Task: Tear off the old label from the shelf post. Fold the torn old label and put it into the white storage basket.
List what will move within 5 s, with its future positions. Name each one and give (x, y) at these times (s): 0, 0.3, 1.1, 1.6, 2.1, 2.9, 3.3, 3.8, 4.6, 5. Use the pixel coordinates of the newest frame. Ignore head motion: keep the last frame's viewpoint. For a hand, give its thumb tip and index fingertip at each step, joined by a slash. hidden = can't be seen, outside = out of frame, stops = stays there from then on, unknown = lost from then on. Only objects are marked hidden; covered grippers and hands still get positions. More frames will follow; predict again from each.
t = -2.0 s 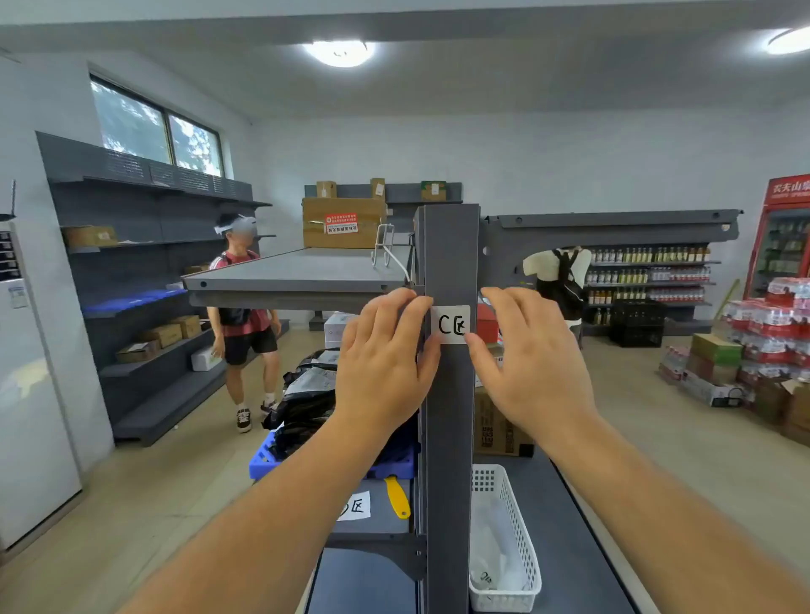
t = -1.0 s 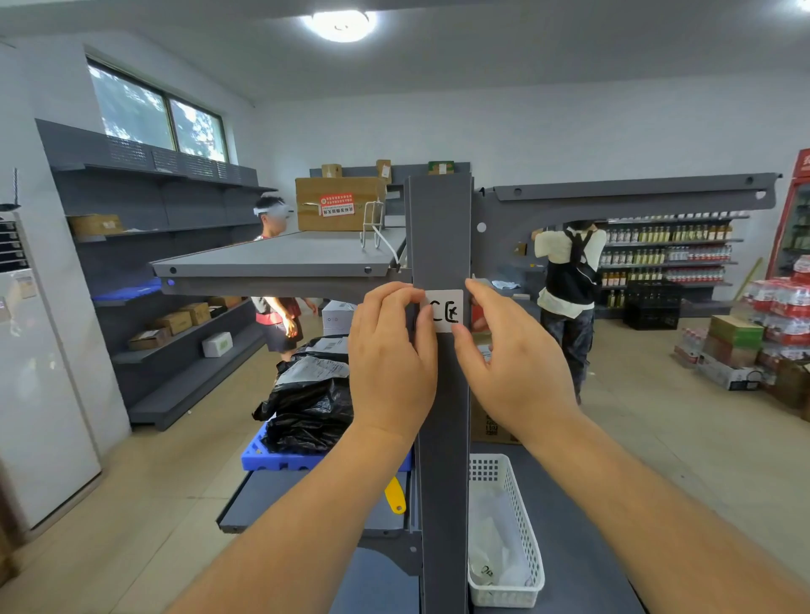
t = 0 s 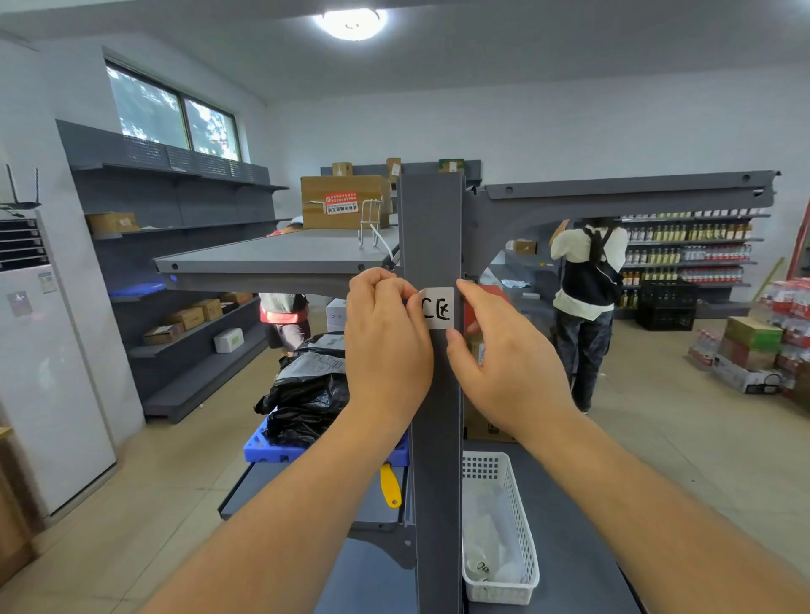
white label marked C区: (435, 308) (440, 308) (469, 398) (494, 424) (520, 428) (519, 482) (509, 490) hidden hidden hidden
white label marked D区: (344, 493) (344, 493) (344, 493) (344, 493) (344, 493) (344, 493) (344, 493) (344, 493) (342, 511) (352, 522)
left hand: (409, 296)/(411, 302) (418, 317)/(419, 321) (443, 408)/(441, 410) (471, 422)/(470, 422) (530, 431)/(534, 419) (482, 525)/(492, 519) (363, 538)/(374, 527) (342, 518)/(341, 501) (323, 523)/(328, 522) (329, 530)/(335, 527)
right hand: (453, 329)/(462, 281) (456, 330)/(464, 281) (476, 355)/(467, 353) (491, 418)/(477, 429) (531, 423)/(525, 429) (526, 470)/(517, 475) (502, 488)/(494, 493) (494, 477)/(487, 484) (391, 540)/(380, 565) (375, 522)/(361, 538)

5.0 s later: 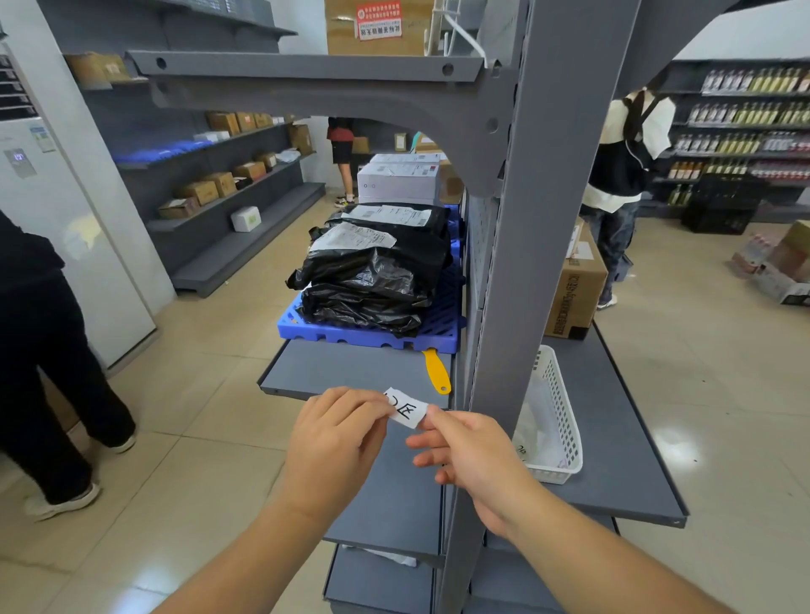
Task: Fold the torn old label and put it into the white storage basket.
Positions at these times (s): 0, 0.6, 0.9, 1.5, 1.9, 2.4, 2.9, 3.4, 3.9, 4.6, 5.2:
white label marked D区: (405, 408) (486, 377) (528, 375) (561, 385) (549, 366) (547, 344) (547, 348) (568, 373) (639, 391) (764, 411) outside
translucent label backing paper: hidden hidden hidden hidden hidden hidden hidden (551, 352) (585, 382) (611, 398) hidden
left hand: (378, 412)/(384, 410) (428, 360)/(459, 362) (485, 355)/(518, 377) (534, 386)/(537, 400) (531, 378)/(541, 389) (531, 383)/(548, 388) (555, 390)/(552, 398) (543, 386)/(551, 394) (545, 387)/(554, 402) (600, 412)/(602, 430) (550, 411)/(557, 413)
right hand: (430, 409)/(414, 423) (512, 359)/(501, 372) (556, 347)/(545, 359) (573, 352)/(563, 362) (554, 380)/(547, 379) (562, 387)/(555, 392) (566, 395)/(565, 403) (601, 397)/(600, 401) (689, 410)/(698, 418) outside outside

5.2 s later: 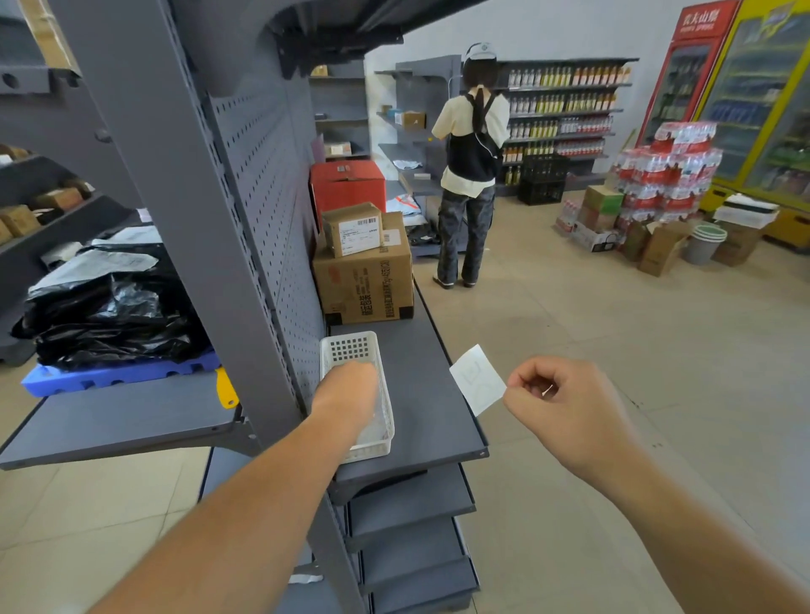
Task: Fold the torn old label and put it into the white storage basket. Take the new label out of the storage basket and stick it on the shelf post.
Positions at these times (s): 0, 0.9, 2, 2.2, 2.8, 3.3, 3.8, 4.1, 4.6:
white label marked D区: (477, 380) (364, 342) (205, 265) (186, 212) (172, 176) stops
left hand: (346, 394)/(358, 393) (376, 378)/(363, 350) (146, 244)/(147, 273) (100, 187)/(131, 214) (130, 171)/(135, 180) (135, 171)/(137, 188) (131, 170)/(134, 191) (131, 169)/(130, 190) (132, 171)/(114, 159)
right hand: (513, 398)/(514, 407) (388, 354)/(380, 371) (235, 237)/(219, 253) (221, 185)/(207, 198) (205, 152)/(195, 163) (207, 153)/(220, 175) (208, 151)/(224, 177) (205, 151)/(226, 177) (203, 146)/(218, 167)

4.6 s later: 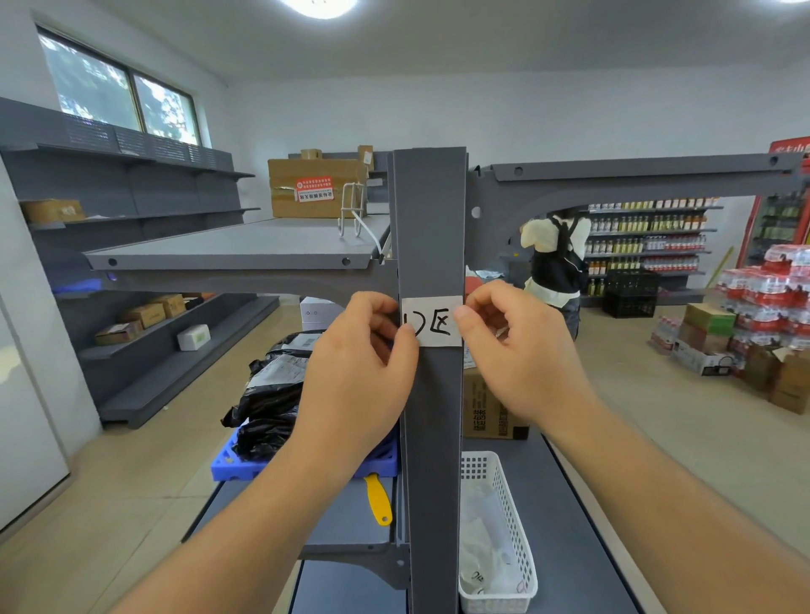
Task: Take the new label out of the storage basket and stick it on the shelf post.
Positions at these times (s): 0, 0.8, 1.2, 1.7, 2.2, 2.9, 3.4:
left hand: (408, 322)/(399, 314) (395, 291)/(395, 314) (425, 335)/(401, 342) (418, 339)/(402, 347) (391, 335)/(400, 341) (389, 286)/(398, 339) (424, 311)/(399, 345)
right hand: (462, 306)/(464, 319) (471, 295)/(462, 317) (443, 339)/(459, 322) (460, 330)/(462, 322) (468, 316)/(460, 323) (470, 296)/(460, 320) (451, 314)/(462, 318)

